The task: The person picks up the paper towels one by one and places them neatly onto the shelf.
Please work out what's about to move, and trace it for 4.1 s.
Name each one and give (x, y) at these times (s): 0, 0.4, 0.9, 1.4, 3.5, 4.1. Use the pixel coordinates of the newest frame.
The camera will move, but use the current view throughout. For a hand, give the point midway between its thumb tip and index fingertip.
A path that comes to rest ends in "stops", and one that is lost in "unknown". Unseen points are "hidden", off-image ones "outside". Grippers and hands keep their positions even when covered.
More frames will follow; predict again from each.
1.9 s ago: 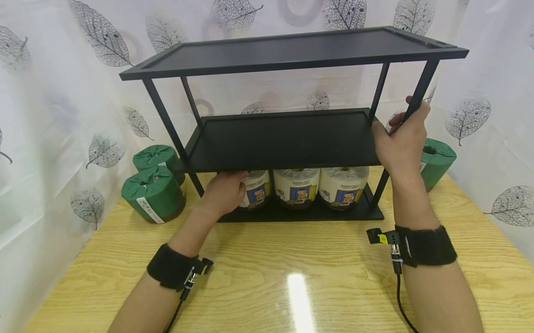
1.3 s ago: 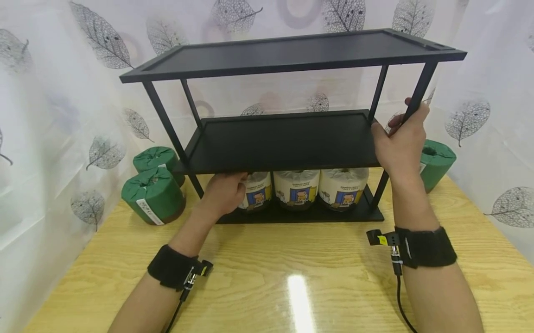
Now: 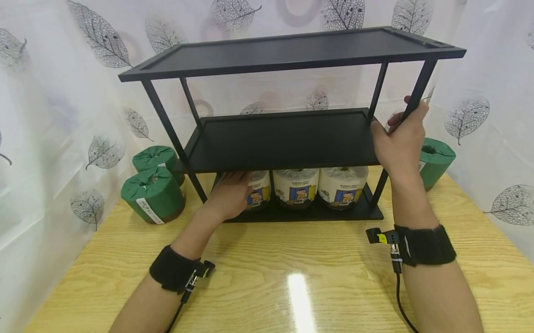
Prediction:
green wrapped paper roll: (433, 163) (433, 163) (433, 163) (433, 163) (433, 163) (413, 163)
left hand: (252, 179) (252, 179) (250, 179) (250, 181) (225, 157) (221, 158)
right hand: (393, 106) (393, 106) (393, 106) (393, 106) (427, 133) (413, 154)

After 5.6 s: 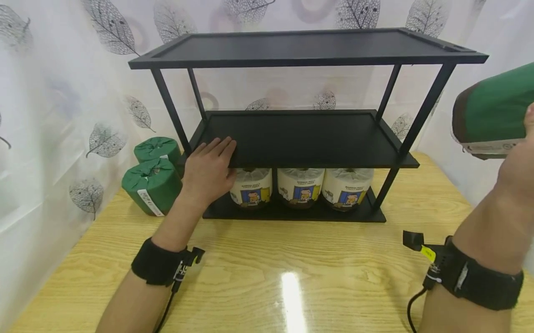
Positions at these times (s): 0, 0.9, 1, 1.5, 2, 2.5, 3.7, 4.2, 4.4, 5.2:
green wrapped paper roll: hidden (401, 131) (393, 128) (376, 132) (376, 130) (370, 119) (365, 116) (366, 116) stops

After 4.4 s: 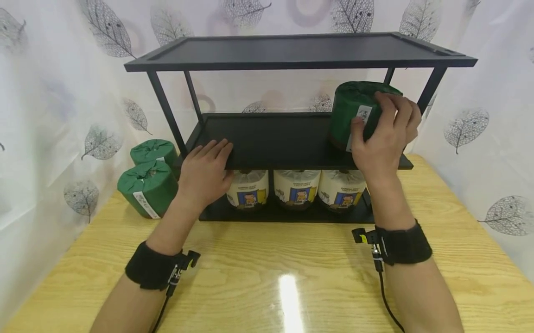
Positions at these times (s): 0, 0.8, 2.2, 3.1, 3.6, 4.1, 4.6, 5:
right hand: (371, 104) (376, 106) (378, 105) (370, 106) (367, 105) (387, 107) (384, 106) (382, 105)

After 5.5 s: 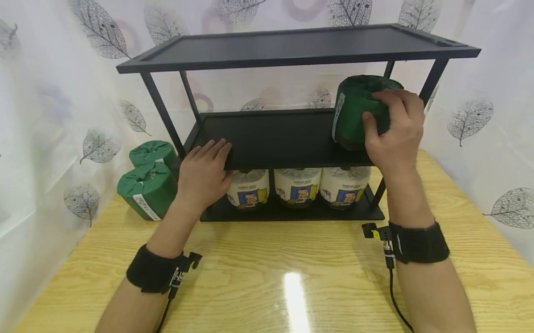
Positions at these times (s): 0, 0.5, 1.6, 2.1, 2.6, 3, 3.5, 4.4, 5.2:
right hand: (372, 101) (374, 99) (375, 100) (379, 99) (383, 101) (378, 100) (377, 100) (390, 99) (382, 99)

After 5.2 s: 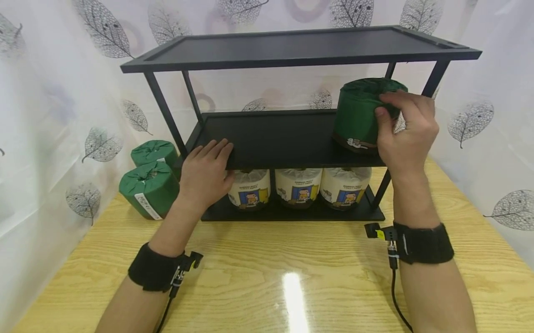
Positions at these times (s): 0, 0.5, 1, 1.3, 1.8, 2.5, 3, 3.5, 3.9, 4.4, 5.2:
green wrapped paper roll: (149, 191) (149, 191) (149, 191) (149, 191) (149, 191) (149, 191) (149, 191) (152, 190) (159, 186) (130, 155) hidden
left hand: (229, 157) (230, 157) (229, 157) (229, 156) (229, 157) (161, 132) (168, 171) (168, 176) (173, 171) (147, 135) (164, 152)
right hand: (383, 99) (385, 100) (377, 100) (391, 100) (426, 98) (417, 99) (416, 99) stops

